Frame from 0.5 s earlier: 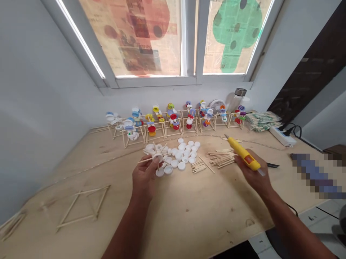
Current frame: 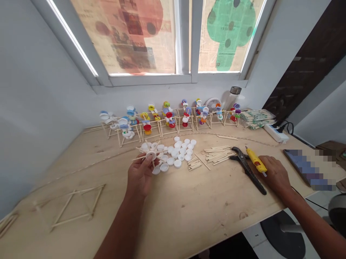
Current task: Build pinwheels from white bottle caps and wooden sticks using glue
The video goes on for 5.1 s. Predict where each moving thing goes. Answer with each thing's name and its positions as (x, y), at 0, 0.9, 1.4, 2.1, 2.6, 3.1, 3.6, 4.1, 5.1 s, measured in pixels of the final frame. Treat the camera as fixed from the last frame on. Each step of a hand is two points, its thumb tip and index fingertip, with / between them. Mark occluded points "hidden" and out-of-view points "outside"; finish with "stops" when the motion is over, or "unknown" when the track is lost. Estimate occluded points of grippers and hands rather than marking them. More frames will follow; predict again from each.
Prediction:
pinwheel hub of white cap with wooden stick spokes: (151, 155) (147, 157) (147, 155) (151, 156) (150, 157) (150, 156) (148, 157) (154, 158) (165, 161)
white bottle cap: (177, 163) (177, 163) (177, 163) (175, 168) (177, 167) (175, 166) (177, 167) (181, 156) (181, 155)
left hand: (153, 157)/(150, 156) (149, 157)/(148, 155) (148, 158)/(146, 154) (152, 158)/(148, 155) (150, 158)/(146, 155) (151, 158)/(147, 155) (149, 157)/(146, 155) (156, 159)/(152, 156) (167, 164)/(162, 161)
right hand: (257, 166)/(257, 162) (206, 167)/(203, 161) (178, 165)/(178, 162) (177, 168)/(179, 171) (180, 167)/(179, 165) (178, 169)/(176, 165) (178, 170)/(174, 166) (180, 159)/(178, 154) (183, 154)/(185, 156)

